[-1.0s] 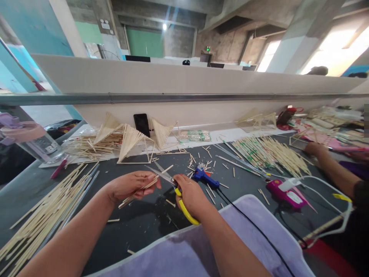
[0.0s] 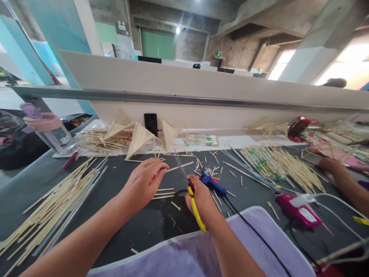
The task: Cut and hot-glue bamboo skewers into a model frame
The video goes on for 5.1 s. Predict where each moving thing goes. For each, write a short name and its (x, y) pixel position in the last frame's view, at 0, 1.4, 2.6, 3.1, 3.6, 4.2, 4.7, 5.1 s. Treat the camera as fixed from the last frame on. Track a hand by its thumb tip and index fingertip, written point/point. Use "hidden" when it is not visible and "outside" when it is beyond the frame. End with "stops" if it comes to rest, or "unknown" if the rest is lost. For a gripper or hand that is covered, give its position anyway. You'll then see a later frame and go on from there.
scissors with red and yellow handles: hidden (187, 192) (185, 193) (186, 193) (188, 192) (194, 195) (198, 194) (198, 194)
bunch of short bamboo skewers: (158, 193) (158, 193) (158, 193) (158, 193) (158, 193) (158, 193) (173, 194) (173, 194)
left hand: (167, 175)/(172, 175) (170, 177)/(169, 184) (166, 178)/(166, 182) (165, 179)/(166, 182) (154, 162)/(156, 163) (166, 179)/(165, 186) (172, 189)/(169, 197) (171, 192)/(167, 199)

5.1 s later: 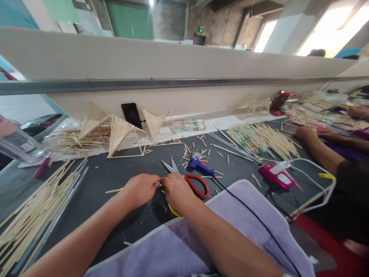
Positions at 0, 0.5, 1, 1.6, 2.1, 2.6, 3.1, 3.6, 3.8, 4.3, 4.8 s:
bunch of short bamboo skewers: (155, 185) (156, 185) (154, 185) (151, 186) (158, 174) (163, 176) (170, 172) (174, 166) (175, 167) (172, 171) (173, 170)
right hand: (166, 186)/(160, 184) (166, 186)/(164, 187) (182, 167)/(179, 167) (179, 170)/(175, 167) (164, 176)/(161, 161) (163, 178)/(156, 169) (175, 167)/(169, 168) (177, 164)/(174, 161) (177, 164)/(174, 162) (175, 165)/(172, 163) (179, 162)/(178, 160)

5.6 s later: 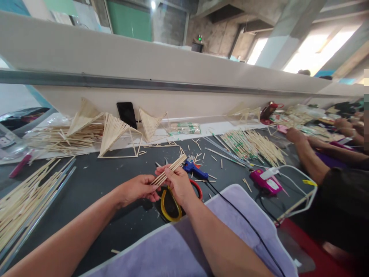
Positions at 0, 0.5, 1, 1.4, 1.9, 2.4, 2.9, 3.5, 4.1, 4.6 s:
bunch of short bamboo skewers: (170, 170) (184, 167) (175, 171) (175, 171) (165, 177) (172, 174) (170, 174) (163, 177) (168, 174) (167, 174)
left hand: (160, 186)/(163, 187) (155, 183)/(159, 179) (160, 149)/(158, 146) (157, 158)/(156, 159) (159, 186)/(158, 184) (157, 189)/(157, 194) (163, 204)/(161, 206) (162, 206)/(158, 206) (160, 200)/(162, 199) (160, 201)/(161, 200)
right hand: (166, 169)/(164, 168) (182, 162)/(179, 164) (174, 164)/(170, 168) (172, 165)/(169, 167) (161, 175)/(158, 175) (172, 168)/(172, 166) (167, 173)/(168, 169) (158, 177)/(159, 174) (164, 173)/(164, 169) (161, 175)/(163, 170)

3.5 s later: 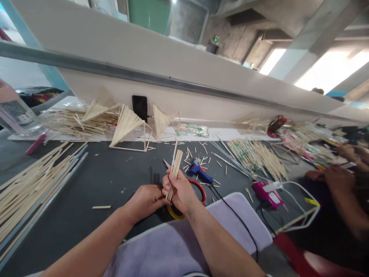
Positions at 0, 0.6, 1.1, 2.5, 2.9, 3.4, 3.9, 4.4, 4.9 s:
bunch of short bamboo skewers: (174, 175) (178, 173) (177, 173) (176, 174) (176, 174) (177, 174) (176, 174) (167, 180) (158, 188)
left hand: (169, 202)/(164, 202) (168, 197)/(169, 196) (168, 198)/(168, 197) (168, 199)/(169, 198) (168, 199)/(169, 199) (168, 199)/(168, 198) (168, 201)/(168, 199) (155, 170)/(160, 167) (158, 172)/(165, 171)
right hand: (170, 175)/(170, 172) (175, 172)/(176, 167) (173, 173)/(174, 169) (172, 174)/(172, 172) (172, 174)/(171, 172) (173, 174)/(172, 172) (171, 174)/(171, 172) (160, 184)/(159, 182) (151, 194)/(149, 193)

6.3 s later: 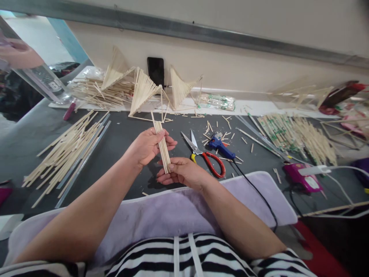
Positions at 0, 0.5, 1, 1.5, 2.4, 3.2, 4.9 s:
bunch of short bamboo skewers: (163, 147) (164, 147) (163, 146) (163, 150) (164, 149) (167, 154) (188, 140)
left hand: (166, 133)/(167, 134) (167, 134)/(169, 135) (168, 134)/(168, 135) (168, 135)/(169, 137) (169, 136)/(170, 137) (173, 139)/(174, 141) unknown
right hand: (167, 165)/(161, 165) (167, 166)/(161, 167) (165, 164)/(161, 167) (167, 164)/(159, 168) (166, 168)/(160, 169) (164, 175)/(160, 175) (180, 154)/(174, 155)

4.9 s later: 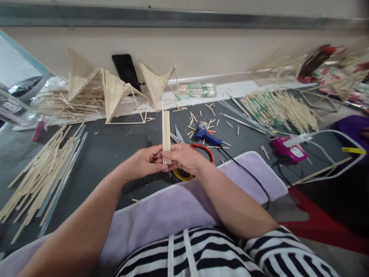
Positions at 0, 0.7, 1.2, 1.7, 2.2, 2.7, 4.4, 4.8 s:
scissors with red and yellow handles: (184, 150) (184, 150) (184, 150) (184, 150) (184, 150) (184, 150) (179, 124) (189, 136)
bunch of short bamboo skewers: (167, 138) (166, 137) (165, 137) (147, 153) (142, 158) (137, 153) (122, 155) (122, 155)
right hand: (160, 153)/(155, 156) (160, 153)/(156, 155) (158, 153)/(156, 156) (143, 172)/(144, 176) (140, 177)/(143, 182) (142, 176)/(142, 179) (183, 132)/(191, 124) (182, 157)/(176, 138)

